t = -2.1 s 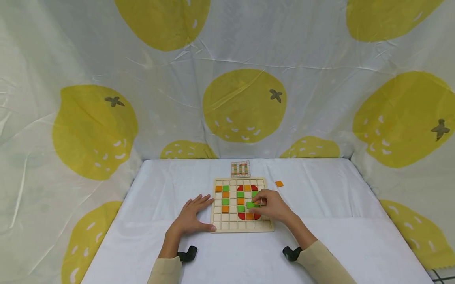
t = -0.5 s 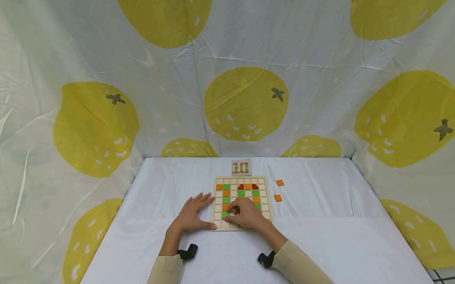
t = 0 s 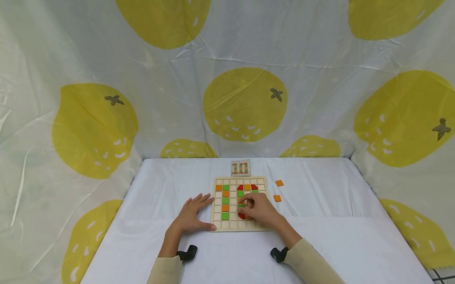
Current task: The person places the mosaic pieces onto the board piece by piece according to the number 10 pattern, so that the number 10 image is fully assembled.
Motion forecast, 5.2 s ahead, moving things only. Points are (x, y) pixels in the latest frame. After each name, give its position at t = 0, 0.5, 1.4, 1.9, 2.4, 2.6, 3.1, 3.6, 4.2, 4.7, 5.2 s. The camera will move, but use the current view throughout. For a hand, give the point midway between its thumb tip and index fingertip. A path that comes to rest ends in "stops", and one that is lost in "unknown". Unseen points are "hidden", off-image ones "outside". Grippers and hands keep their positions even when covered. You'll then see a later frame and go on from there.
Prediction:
orange square mosaic tile: (279, 183) (279, 183) (279, 183) (280, 185) (280, 187) (276, 188) (260, 195) (241, 206) (225, 215) (218, 216) (218, 216)
right hand: (234, 208) (264, 191) (276, 184) (277, 186) (276, 188) (272, 189) (255, 198) (235, 209) (220, 218) (213, 220) (213, 218)

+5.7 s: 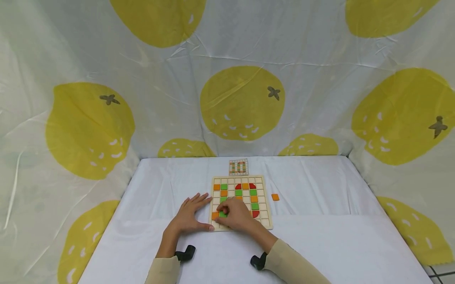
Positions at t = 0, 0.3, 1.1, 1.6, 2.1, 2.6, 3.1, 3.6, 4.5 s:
orange square mosaic tile: (275, 197) (275, 197) (275, 197) (275, 197) (275, 197) (276, 196) (274, 196) (260, 201) (234, 213)
right hand: (211, 216) (222, 208) (262, 199) (274, 198) (273, 200) (274, 199) (272, 199) (257, 204) (230, 215)

